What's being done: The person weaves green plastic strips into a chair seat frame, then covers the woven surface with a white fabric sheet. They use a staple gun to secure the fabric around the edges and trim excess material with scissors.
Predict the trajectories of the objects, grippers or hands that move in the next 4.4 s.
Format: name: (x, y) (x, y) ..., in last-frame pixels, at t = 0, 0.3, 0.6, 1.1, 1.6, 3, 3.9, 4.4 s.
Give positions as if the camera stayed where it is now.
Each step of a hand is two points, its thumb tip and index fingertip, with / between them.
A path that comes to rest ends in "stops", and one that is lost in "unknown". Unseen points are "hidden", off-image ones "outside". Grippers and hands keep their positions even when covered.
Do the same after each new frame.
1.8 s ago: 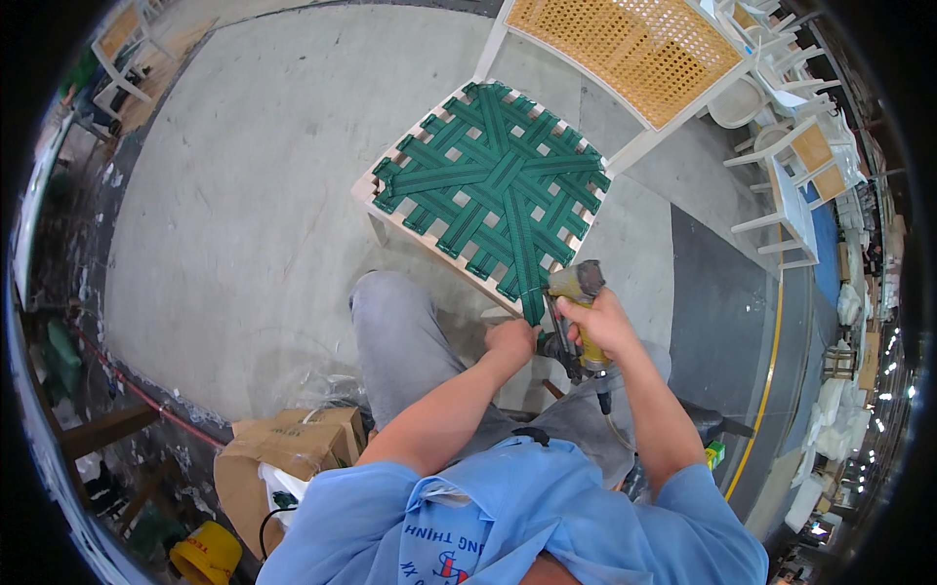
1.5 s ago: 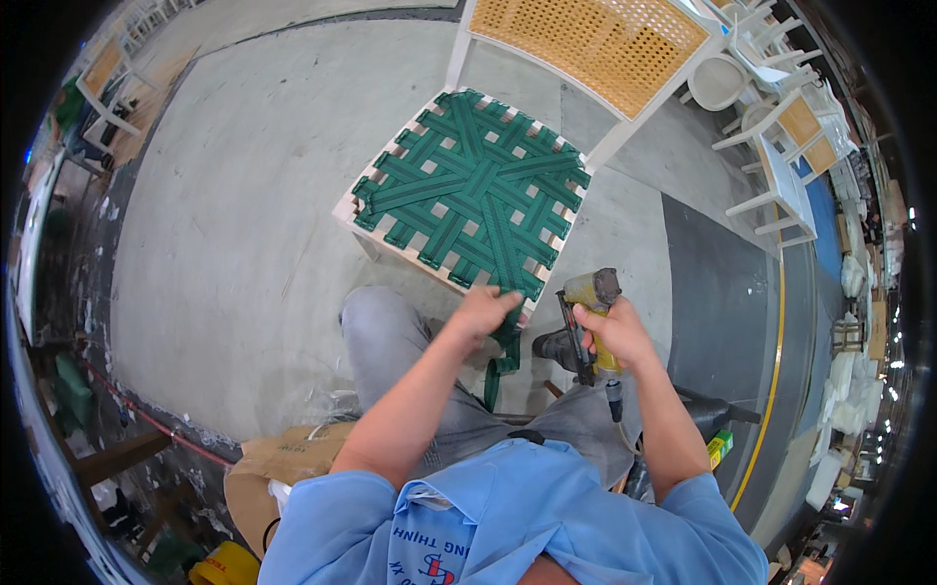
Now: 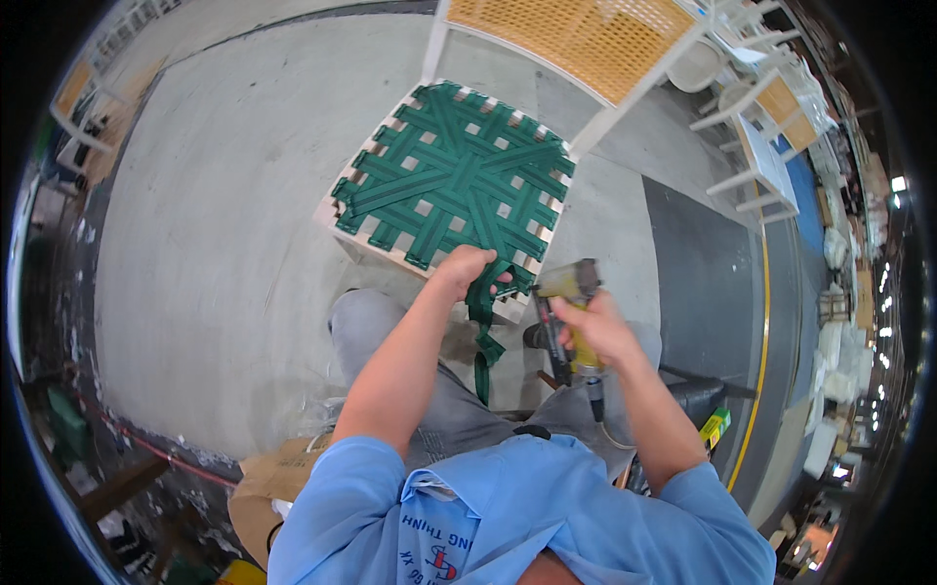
white chair with cane back and green webbed seat: (463, 170) (463, 170) (463, 170) (463, 170) (463, 170) (463, 170) (463, 170) (510, 189)
yellow pneumatic staple gun: (571, 313) (723, 388) (690, 444) (682, 444) stops
red-handled scissors: hidden hidden (664, 495) (664, 495) (674, 510) (554, 300) (683, 504) (662, 505)
long green webbing strap: (485, 333) (498, 344) (483, 331) (471, 325) (484, 342) (491, 339) (498, 359) (498, 359)
left hand: (500, 251)/(506, 263) (501, 269)/(499, 276) (494, 274)/(487, 283) (492, 281)/(482, 277) (498, 289)/(500, 292) (496, 272)/(504, 278) (494, 314)/(471, 324) (498, 265)/(506, 268)
right hand: (550, 302)/(552, 303) (727, 369)/(720, 369) (699, 425)/(689, 428) (666, 457)/(661, 470) (671, 498)/(669, 495) (549, 307)/(541, 289) (664, 505)/(667, 507) (709, 405)/(717, 397)

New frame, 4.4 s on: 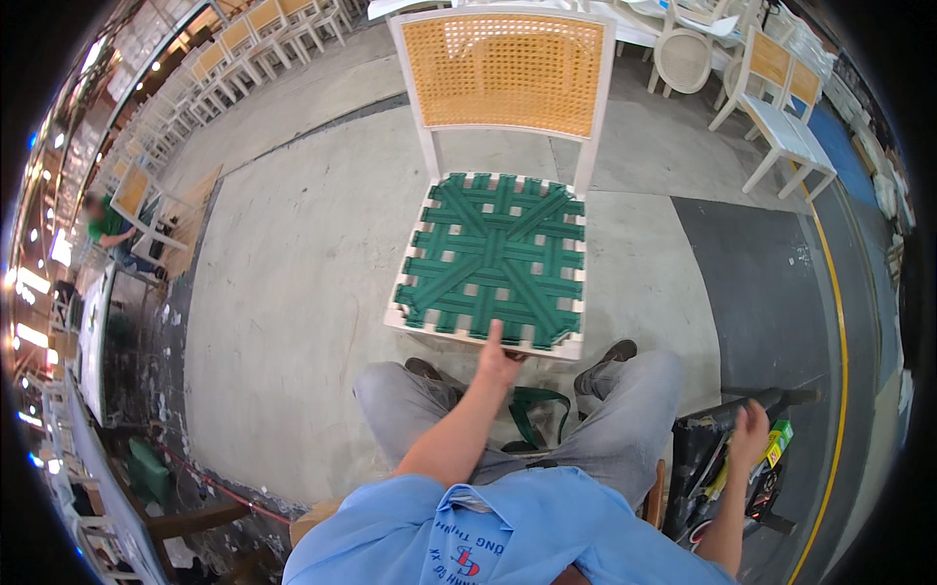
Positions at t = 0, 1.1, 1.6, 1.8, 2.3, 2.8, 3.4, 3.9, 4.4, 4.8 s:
white chair with cane back and green webbed seat: (498, 246) (513, 278) (511, 275) (504, 281) (534, 209) stops
white fabric sheet: hidden (356, 550) (359, 549) (351, 565) (212, 490) (323, 462) (355, 372) (439, 360) (515, 297) (548, 359)
left hand: (494, 314)/(508, 316) (328, 543)/(334, 554) (347, 578)/(352, 582) outside (152, 482)/(155, 460) (224, 426)/(225, 421) (299, 424)/(295, 424) (378, 389)/(361, 358) (528, 254)/(533, 237) (536, 387)/(540, 353)
right hand: (742, 409)/(751, 399) (517, 298)/(519, 266) (519, 296)/(518, 262) (517, 300)/(515, 266) (427, 339)/(418, 327) (344, 384)/(340, 387) (427, 290)/(385, 318) (463, 317)/(449, 304) (584, 243)/(583, 228) (576, 374)/(577, 352)

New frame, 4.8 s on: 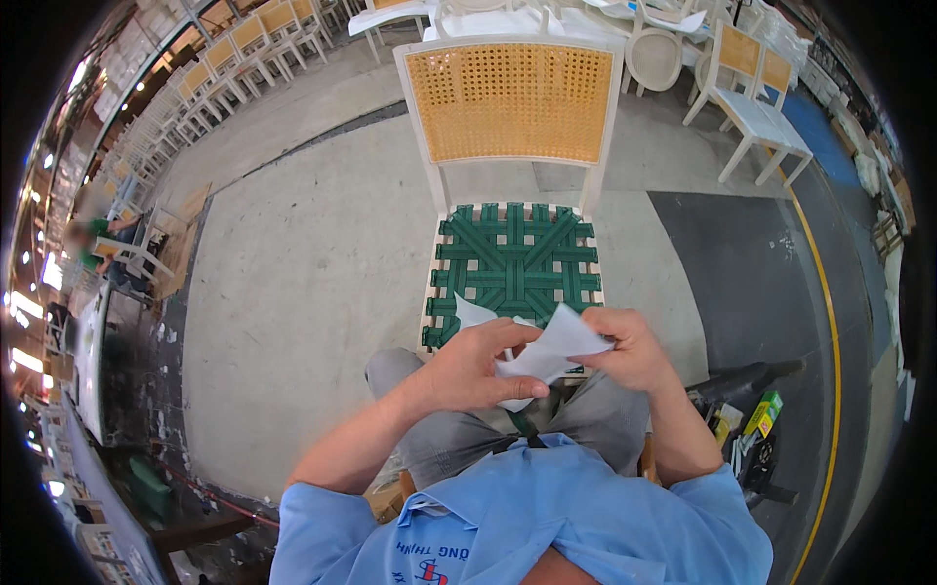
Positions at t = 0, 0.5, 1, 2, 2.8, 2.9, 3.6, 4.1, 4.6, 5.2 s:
white fabric sheet: (545, 351) (491, 315) (502, 324) (488, 276) (501, 296) (511, 297) (486, 266) (493, 260) (501, 257) (496, 268)
left hand: (535, 376)/(537, 347) (350, 227)/(354, 227) (405, 241)/(408, 240) (573, 225)/(572, 212) (452, 306)/(435, 283) (453, 300)/(433, 278) (439, 270)/(420, 248) (551, 249)/(550, 228) (507, 283)/(504, 258) (431, 295)/(419, 277)
right hand: (570, 363)/(570, 343) (600, 270)/(603, 264) (606, 253)/(601, 252) (534, 359)/(530, 367) (581, 335)/(593, 331) (592, 330)/(603, 331) (556, 283)/(562, 287) (563, 320)/(573, 318) (571, 320)/(577, 324) (574, 313)/(585, 318)

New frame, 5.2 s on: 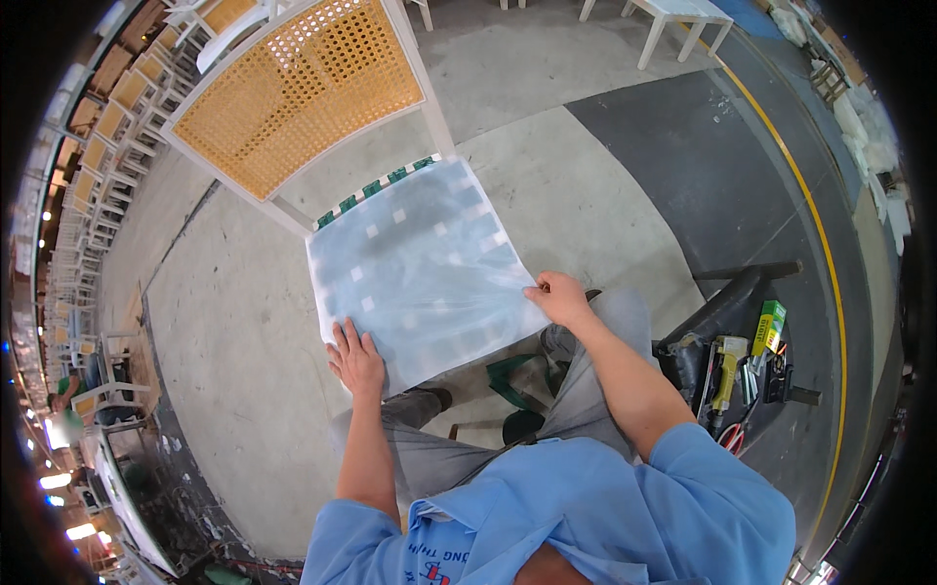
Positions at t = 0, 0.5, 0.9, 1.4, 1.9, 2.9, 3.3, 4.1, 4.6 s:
yellow pneumatic staple gun: (723, 371) (723, 371) (723, 371) (732, 364) (575, 299) (553, 307) (550, 313) (540, 262) (531, 257)
left hand: (365, 333)/(346, 317) (532, 317)/(521, 280) (526, 314)/(517, 281) (536, 309)/(526, 276) (541, 316)/(529, 278) (542, 315)/(531, 279) (543, 319)/(531, 278) (514, 274)/(506, 243) (510, 269)/(502, 240)
right hand: (524, 291)/(539, 290) (531, 282)/(544, 275) (738, 363)/(744, 360) (726, 363)/(736, 348) (593, 326)/(570, 285) (579, 323)/(548, 295) (575, 326)/(544, 301) (566, 277)/(528, 254) (556, 271)/(518, 249)

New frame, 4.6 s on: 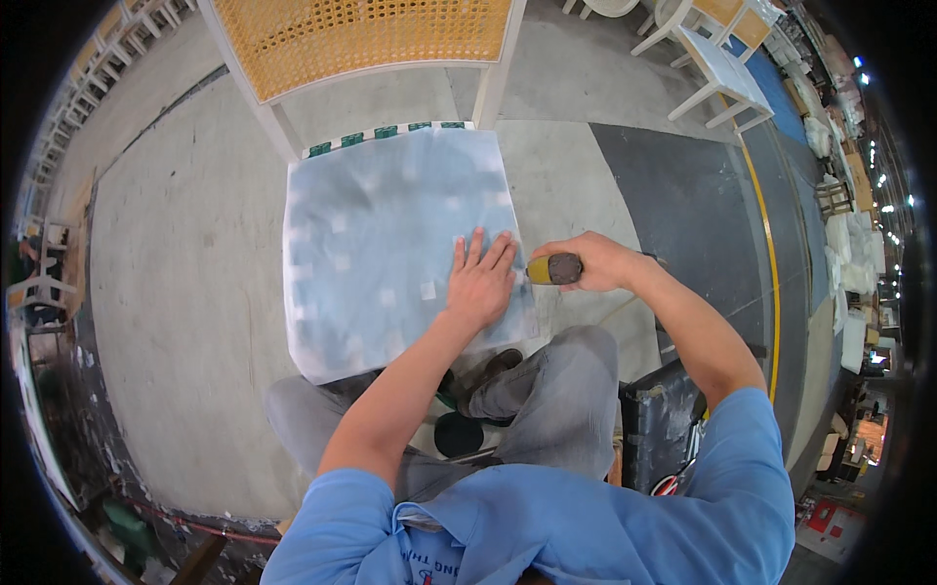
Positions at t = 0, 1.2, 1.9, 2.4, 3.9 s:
yellow pneumatic staple gun: (555, 269) (545, 185) (544, 171) (528, 145) (554, 157)
left hand: (511, 270)/(512, 236) (496, 203)/(497, 173) (488, 172)/(488, 143) (489, 170)/(487, 142) (478, 122)/(473, 112)
right hand: (565, 289)/(533, 254) (553, 213)/(525, 179) (552, 201)/(526, 167) (534, 173)/(514, 146) (558, 188)/(534, 151)

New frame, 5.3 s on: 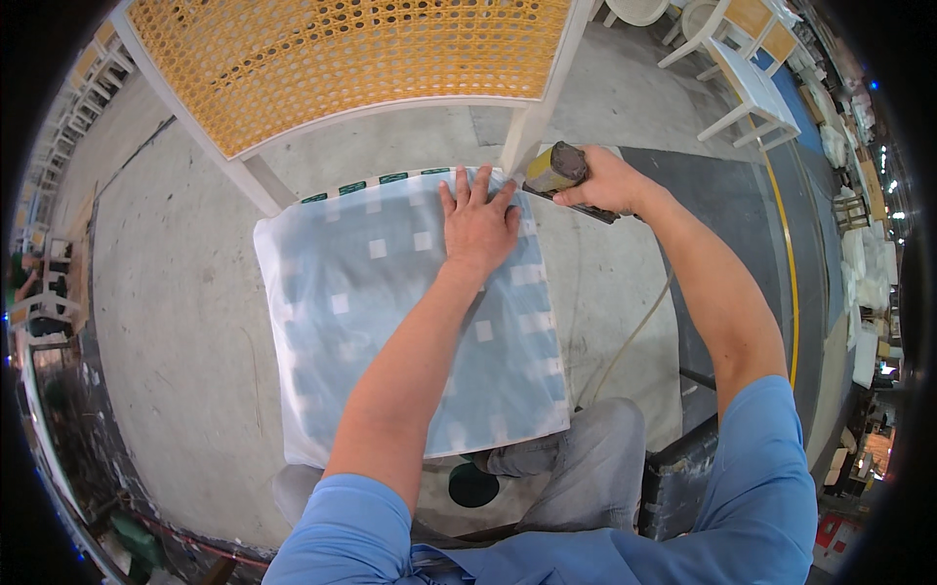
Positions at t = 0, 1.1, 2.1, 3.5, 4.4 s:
white chair with cane back and green webbed seat: (407, 292) (403, 272) (443, 262) (430, 261) (443, 269)
yellow pneumatic staple gun: (562, 175) (712, 469) (746, 524) (651, 328) (628, 378)
white fabric sheet: (413, 314) (408, 310) (461, 305) (443, 297) (457, 298)
left hand: (515, 208)/(513, 181) (274, 368)/(271, 369) (422, 410)/(423, 405) (420, 436)/(426, 436) (424, 432)/(432, 431)
right hand: (558, 202)/(550, 173) (691, 490)/(707, 429) (726, 538)/(761, 482) (624, 321)/(632, 320) (597, 372)/(605, 363)

